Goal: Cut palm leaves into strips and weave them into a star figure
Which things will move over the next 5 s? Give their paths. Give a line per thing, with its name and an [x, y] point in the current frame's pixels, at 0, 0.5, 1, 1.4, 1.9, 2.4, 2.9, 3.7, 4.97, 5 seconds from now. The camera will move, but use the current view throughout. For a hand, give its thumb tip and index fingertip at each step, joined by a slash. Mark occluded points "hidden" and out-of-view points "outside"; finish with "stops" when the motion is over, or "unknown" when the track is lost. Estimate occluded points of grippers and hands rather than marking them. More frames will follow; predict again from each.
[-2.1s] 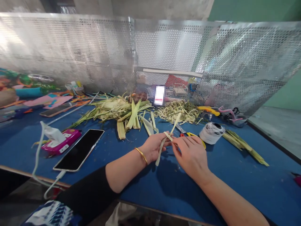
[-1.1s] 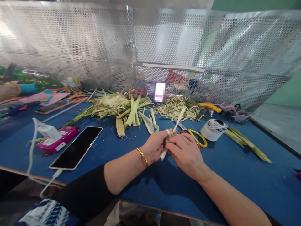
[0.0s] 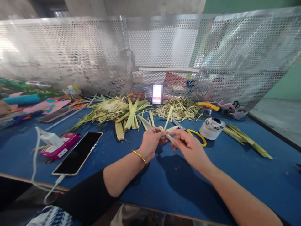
woven palm leaf strips: [165, 132] [175, 137] [177, 138] [172, 136] [175, 133] [175, 134] [177, 139] [179, 144] [181, 150] [181, 150]
left hand: [169, 131]/[165, 132] [179, 141]/[180, 144] [183, 146]/[179, 143] [176, 135]/[173, 136] [177, 134]/[174, 137] [178, 136]/[175, 139] [178, 140]/[176, 141] [181, 145]/[179, 147] [190, 155]/[182, 159] [189, 154]/[181, 159]
right hand: [173, 139]/[169, 137] [181, 134]/[177, 135] [178, 134]/[184, 144] [178, 135]/[177, 133] [186, 128]/[181, 131] [179, 137]/[184, 144] [178, 139]/[181, 146] [179, 140]/[175, 139] [184, 130]/[184, 132] [184, 129]/[184, 132]

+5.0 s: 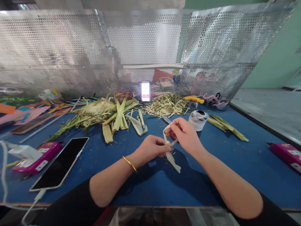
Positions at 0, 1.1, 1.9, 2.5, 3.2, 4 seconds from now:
woven palm leaf strips: [168, 145] [158, 133] [156, 130] [155, 129] [158, 132] [163, 138]
left hand: [176, 148]/[169, 154] [166, 133]/[159, 138] [164, 132]/[161, 134] [159, 127]/[157, 129] [160, 128]/[161, 133] [168, 137]/[167, 144]
right hand: [171, 125]/[171, 128] [163, 135]/[167, 140] [158, 140]/[155, 141] [157, 148]/[152, 151] [163, 133]/[166, 138] [165, 127]/[166, 131]

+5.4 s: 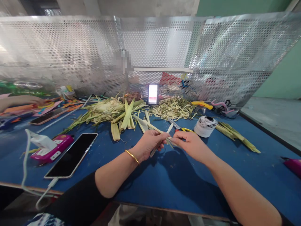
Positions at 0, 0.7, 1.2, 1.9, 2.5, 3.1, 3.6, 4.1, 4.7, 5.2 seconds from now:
woven palm leaf strips: [167, 137] [166, 133] [166, 132] [168, 134] [169, 139] [169, 140] [171, 137] [169, 138] [173, 143] [167, 133]
left hand: [172, 134]/[168, 140] [171, 135]/[169, 133] [170, 135]/[168, 132] [170, 136]/[169, 132] [172, 142]/[169, 142] [172, 145]/[169, 148] [172, 136]/[172, 140] [168, 135]/[168, 139] [178, 142]/[174, 146] [171, 135]/[170, 136]
right hand: [170, 138]/[178, 147] [167, 144]/[163, 142] [168, 148]/[167, 152] [171, 136]/[173, 140] [174, 138]/[175, 142] [168, 135]/[170, 141] [168, 134]/[176, 141] [179, 128]/[181, 126] [174, 134]/[171, 134] [164, 146]/[163, 148]

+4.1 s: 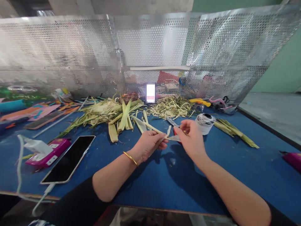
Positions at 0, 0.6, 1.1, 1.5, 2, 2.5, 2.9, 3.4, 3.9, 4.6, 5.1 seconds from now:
woven palm leaf strips: [167, 137] [171, 142] [165, 132] [164, 134] [162, 130] [164, 133] [168, 129] [169, 136] [165, 138] [170, 145] [165, 138]
left hand: [166, 134]/[166, 139] [175, 141]/[172, 145] [169, 134]/[167, 135] [169, 134]/[166, 134] [160, 125]/[164, 131] [167, 131]/[164, 133] [167, 134]/[168, 129] [169, 132]/[172, 139] [170, 136]/[171, 140] [181, 150]/[180, 155] [167, 136]/[172, 141]
right hand: [176, 127]/[179, 125] [172, 133]/[169, 133] [162, 146]/[162, 148] [163, 150]/[165, 154] [169, 138]/[167, 133] [168, 136]/[173, 142] [173, 129]/[171, 133] [172, 134]/[170, 138] [173, 132]/[174, 137] [163, 137]/[166, 142] [171, 136]/[171, 140]

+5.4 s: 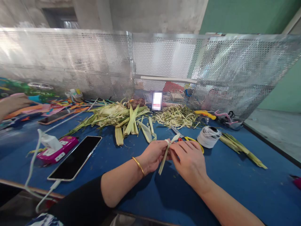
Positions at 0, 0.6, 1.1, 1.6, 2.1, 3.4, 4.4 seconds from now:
left hand: [172, 141]/[177, 145] [173, 143]/[175, 141] [173, 145]/[176, 142] [170, 141]/[171, 140] [174, 142]/[170, 144] stops
right hand: [171, 147]/[170, 150] [173, 146]/[170, 147] [177, 142]/[175, 145] [173, 145]/[178, 148] [173, 149]/[168, 151] [179, 141]/[178, 140] [182, 136]/[181, 139]

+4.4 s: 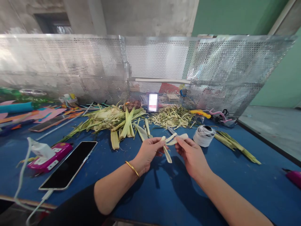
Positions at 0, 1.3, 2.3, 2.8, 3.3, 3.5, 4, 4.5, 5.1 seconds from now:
woven palm leaf strips: [166, 142] [169, 145] [168, 144] [169, 146] [170, 146] [171, 147] [171, 147] [176, 158] [175, 161]
left hand: [169, 140]/[167, 143] [172, 144]/[167, 147] [171, 143]/[167, 146] [171, 146]/[169, 146] [172, 146]/[170, 145] [173, 147]/[170, 146] [173, 148]/[172, 148] [179, 157]/[178, 160] [178, 160]/[177, 166]
right hand: [177, 137]/[177, 139] [174, 137]/[172, 141] [171, 143]/[172, 147] [173, 145]/[173, 149] [173, 147]/[174, 150] [174, 147]/[175, 149] [172, 143]/[171, 143] [173, 146]/[176, 150] [174, 145]/[176, 149]

